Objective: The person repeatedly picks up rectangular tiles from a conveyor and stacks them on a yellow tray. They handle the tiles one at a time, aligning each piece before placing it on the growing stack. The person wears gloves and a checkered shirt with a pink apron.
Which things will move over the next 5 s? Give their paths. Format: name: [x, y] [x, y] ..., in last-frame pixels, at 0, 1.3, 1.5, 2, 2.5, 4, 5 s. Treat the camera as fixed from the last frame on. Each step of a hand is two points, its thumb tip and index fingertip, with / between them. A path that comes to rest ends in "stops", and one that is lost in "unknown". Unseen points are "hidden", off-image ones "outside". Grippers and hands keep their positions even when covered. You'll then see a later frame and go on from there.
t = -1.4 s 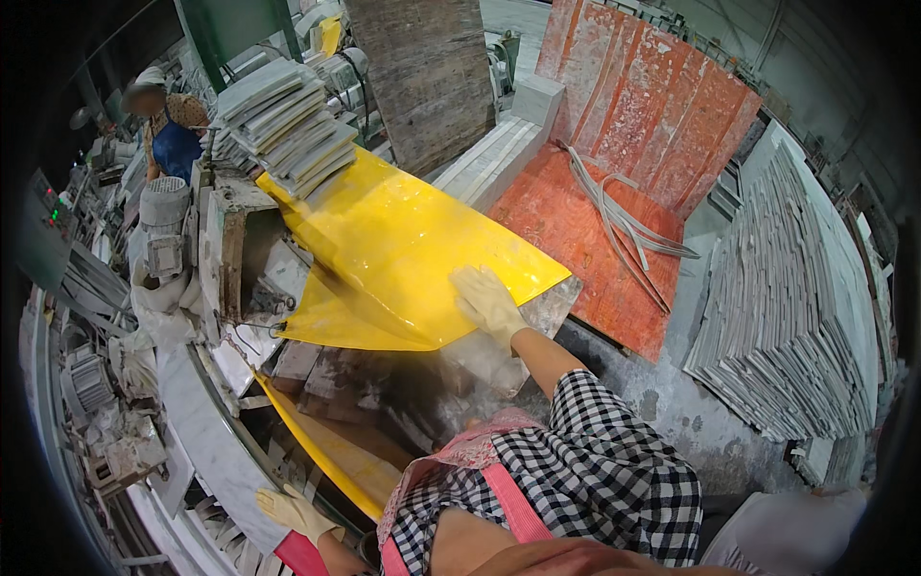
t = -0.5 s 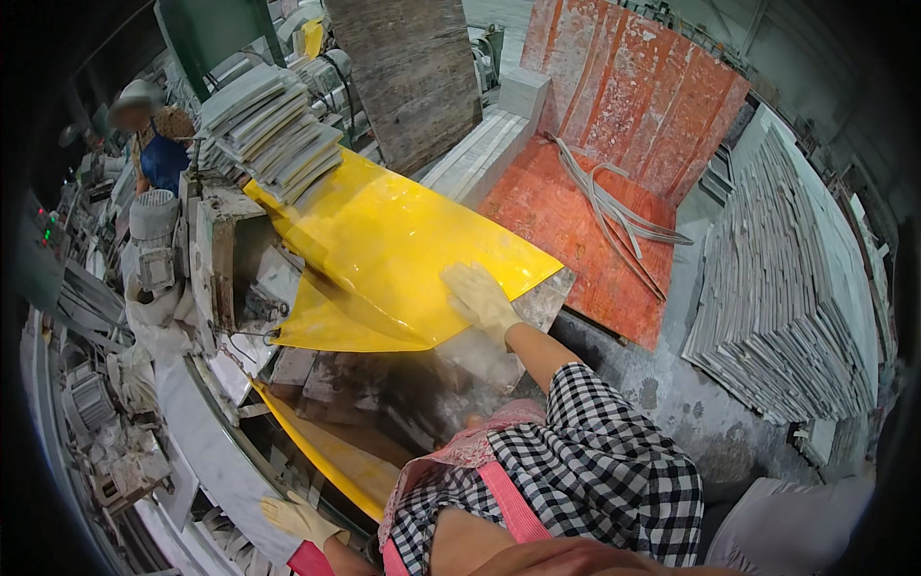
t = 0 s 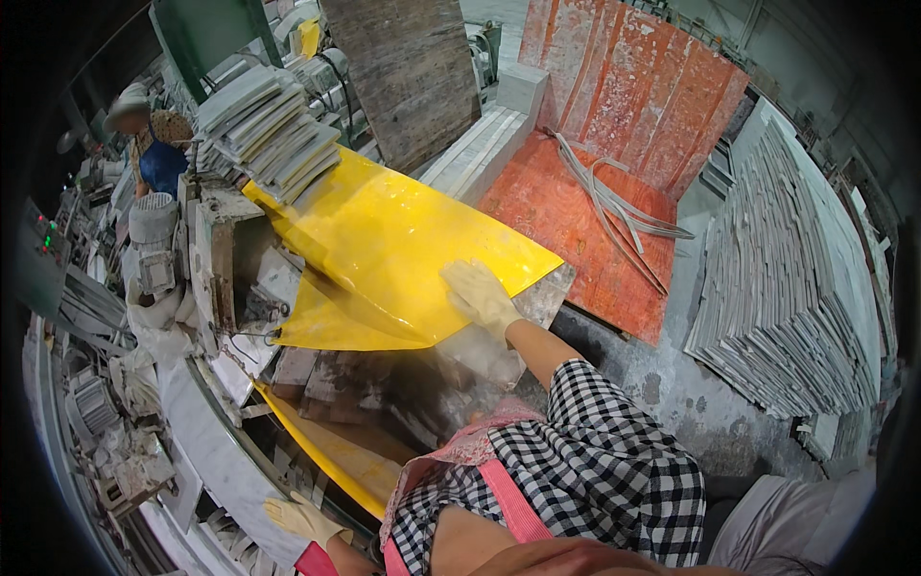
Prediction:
grey marble tile: [269, 521] [286, 533] [287, 535] [299, 528] [269, 546] [397, 301] [396, 306]
grey marble tile: [219, 465] [219, 465] [219, 465] [219, 465] [219, 465] [238, 484] [229, 486]
left hand: [290, 495]/[265, 499] [295, 487]/[270, 496] [292, 488]/[271, 495] [287, 545]/[283, 550] [254, 565]/[255, 561] [253, 522]/[257, 526] [215, 522]/[221, 520]
right hand: [452, 295]/[446, 272] [461, 286]/[452, 263] [461, 282]/[452, 261] [465, 281]/[455, 260] [455, 296]/[447, 274] [433, 283]/[421, 259] [431, 292]/[419, 269]

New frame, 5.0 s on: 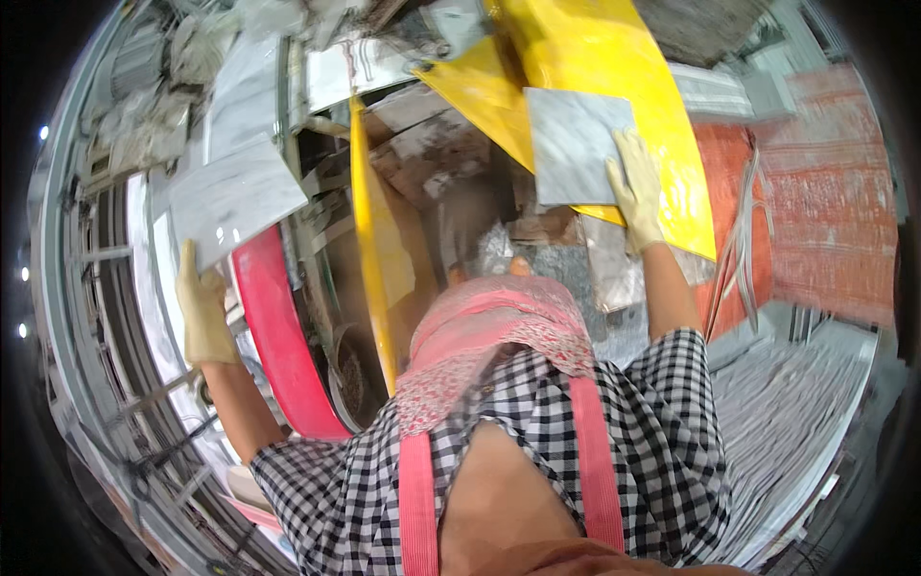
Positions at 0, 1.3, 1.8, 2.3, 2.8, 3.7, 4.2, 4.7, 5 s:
grey marble tile: [235, 199] [584, 140] [597, 145] [593, 146] [602, 154] hidden hidden hidden hidden
grey marble tile: [243, 104] [243, 104] [261, 125] [244, 122] [427, 132] [597, 150] [592, 150] stops
left hand: [191, 239]/[199, 236] [280, 146]/[289, 144] [212, 172]/[220, 171] [202, 145]/[208, 156] [346, 176]/[354, 166] [560, 153]/[525, 173] [439, 153]/[444, 163] [518, 136]/[513, 122] [552, 124]/[518, 93]
right hand: [610, 164]/[619, 136] [624, 156]/[635, 129] [638, 162]/[646, 135] [635, 164]/[645, 138] [633, 165]/[647, 140] [632, 150]/[646, 126] [632, 155]/[647, 130] [622, 156]/[642, 130] [613, 153]/[634, 127]

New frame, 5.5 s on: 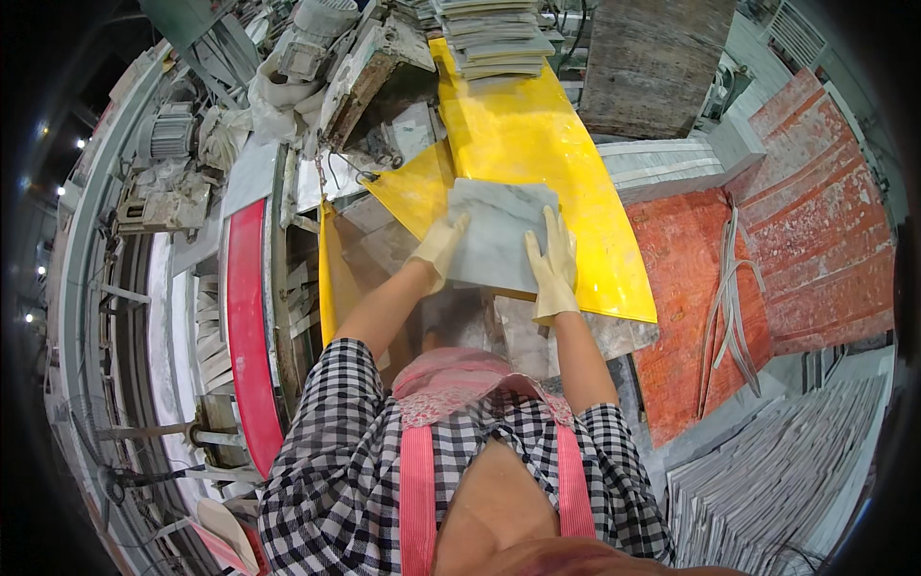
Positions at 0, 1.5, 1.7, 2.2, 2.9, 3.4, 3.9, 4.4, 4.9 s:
grey marble tile: [499, 235] [525, 74] [507, 10] outside outside outside outside outside hidden
left hand: [466, 212]/[462, 220] [477, 58]/[469, 77] outside/[455, 10] outside outside [406, 54]/[410, 40] [305, 207]/[302, 189] [430, 3]/outside outside
right hand: [526, 235]/[548, 208] [589, 77]/[592, 96] outside/[580, 23] outside outside [586, 241]/[593, 215] [575, 292]/[583, 260] [571, 289]/[582, 260] [573, 303]/[582, 273]

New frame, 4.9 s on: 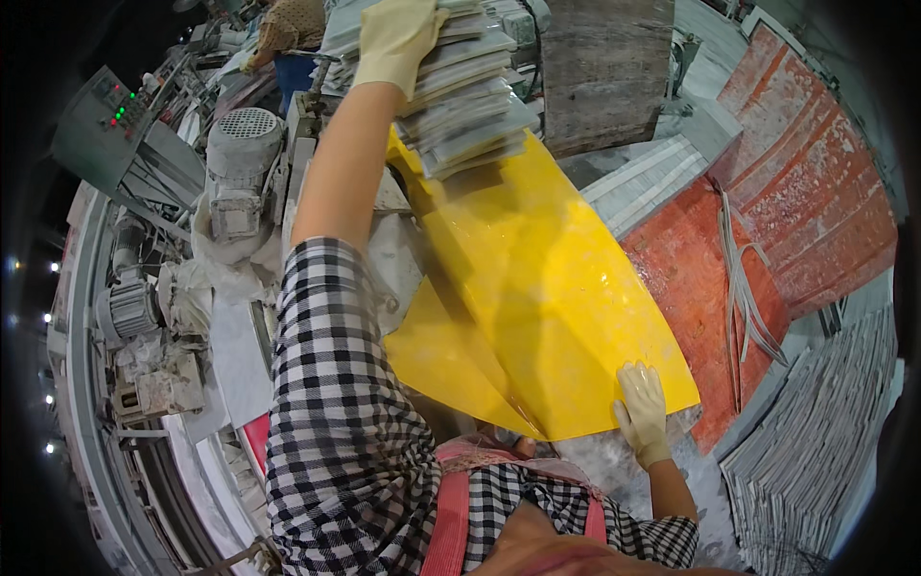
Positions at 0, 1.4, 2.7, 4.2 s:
left hand: [440, 15]/[422, 14] [339, 499]/[309, 489] [336, 490]/[311, 484] [306, 490]/[302, 490]
right hand: [620, 403]/[624, 373] [611, 380]/[615, 350] [615, 339]/[615, 314] [610, 359]/[612, 331]

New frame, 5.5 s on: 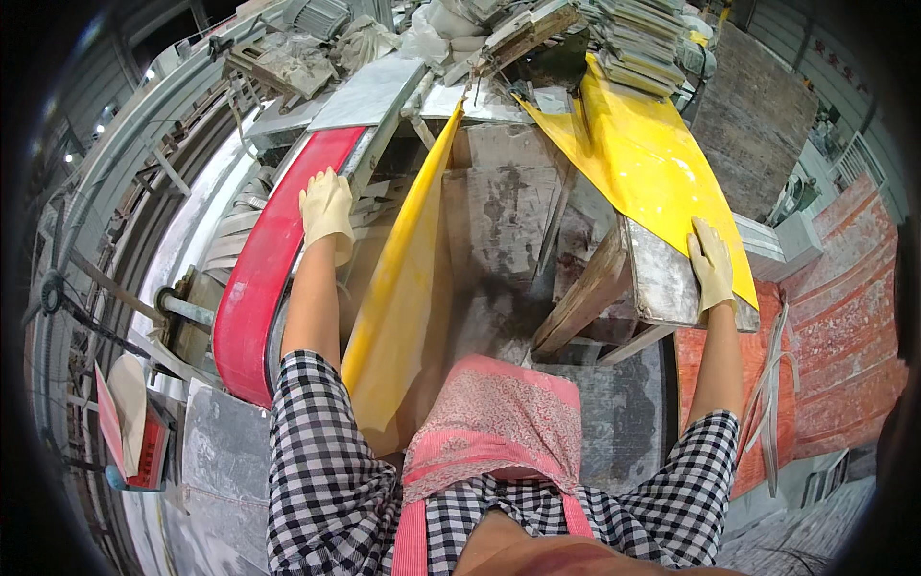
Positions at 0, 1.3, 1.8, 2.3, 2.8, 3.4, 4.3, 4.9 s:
left hand: [338, 200]/[334, 177] [338, 178]/[331, 183] stops

